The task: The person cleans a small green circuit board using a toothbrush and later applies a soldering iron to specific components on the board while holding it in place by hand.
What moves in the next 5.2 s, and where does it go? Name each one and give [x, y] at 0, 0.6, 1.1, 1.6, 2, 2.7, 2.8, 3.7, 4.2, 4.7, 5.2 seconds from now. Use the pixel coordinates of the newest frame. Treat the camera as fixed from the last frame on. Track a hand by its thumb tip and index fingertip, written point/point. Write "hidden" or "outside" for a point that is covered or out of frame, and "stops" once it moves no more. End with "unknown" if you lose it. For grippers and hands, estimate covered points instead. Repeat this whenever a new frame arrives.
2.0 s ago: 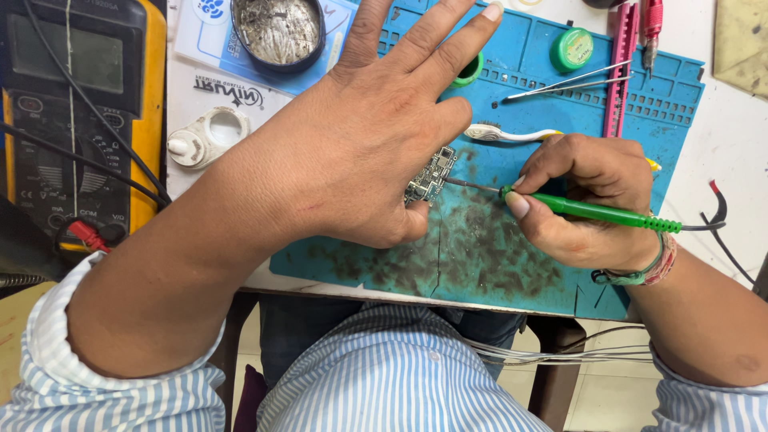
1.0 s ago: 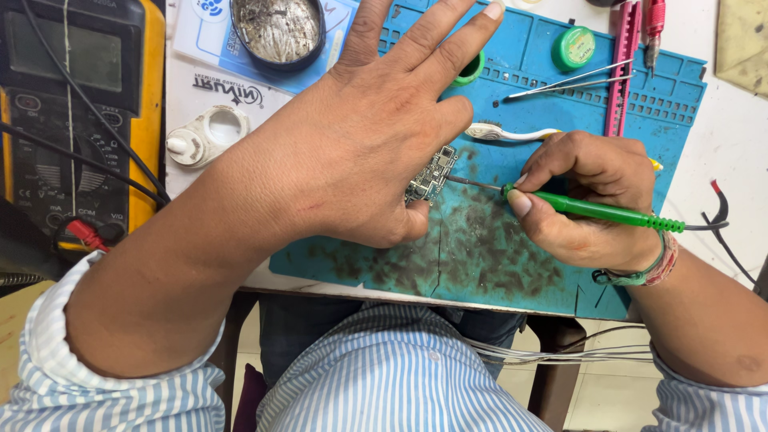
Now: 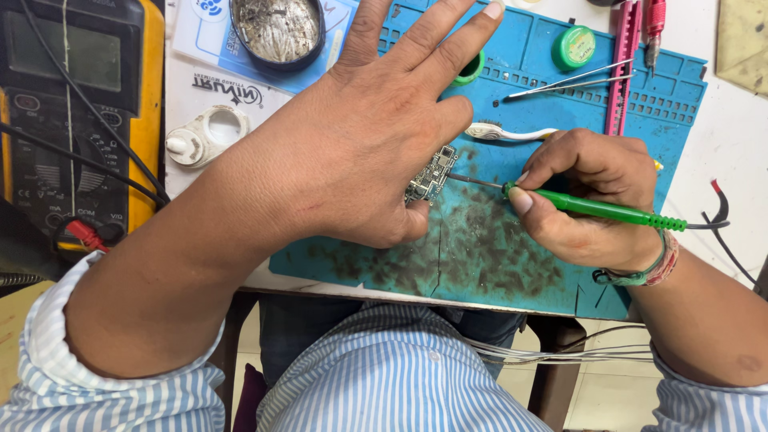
green soldering iron: [580, 205] [581, 205] [582, 204] [582, 203] [603, 193] [581, 200] [578, 204] [574, 213] [580, 214] [510, 254] [458, 352]
left hand: [412, 208]/[425, 127] [413, 210]/[430, 125] [416, 210]/[427, 128] [416, 210]/[429, 126] [409, 212]/[419, 132] [414, 208]/[424, 131] [414, 206]/[420, 130] [413, 210]/[418, 134] [420, 209]/[424, 134] [381, 269]/[385, 202] [363, 375]/[359, 318]
right hand: [521, 191]/[535, 186] [523, 191]/[537, 186] [523, 190]/[537, 185] [522, 188]/[538, 184] [545, 175]/[551, 179] [526, 204]/[537, 197] [520, 207]/[535, 197] [514, 207]/[532, 201] [518, 206]/[537, 202] [464, 260]/[476, 255] [429, 359]/[442, 353]

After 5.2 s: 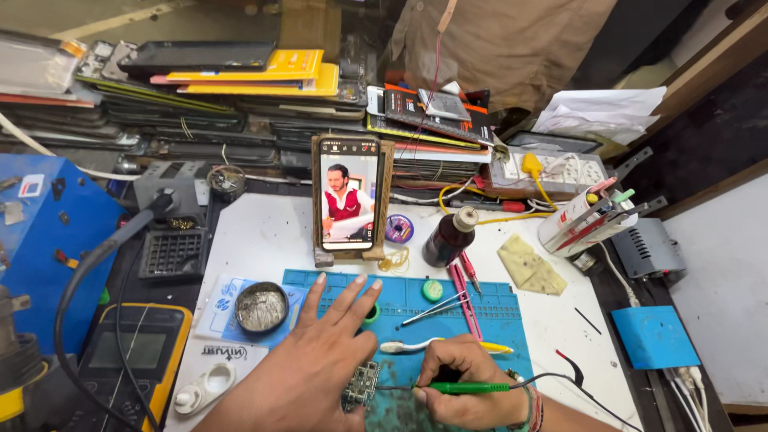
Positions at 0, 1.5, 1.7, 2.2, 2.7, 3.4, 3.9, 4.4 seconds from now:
green soldering iron: [449, 388] [538, 245] [537, 246] [538, 243] [539, 244] [538, 245] [538, 246] hidden
left hand: [358, 414]/[353, 356] [394, 249]/[398, 182] [394, 252]/[400, 182] stops
right hand: [422, 396]/[434, 389] [486, 237]/[503, 233] stops

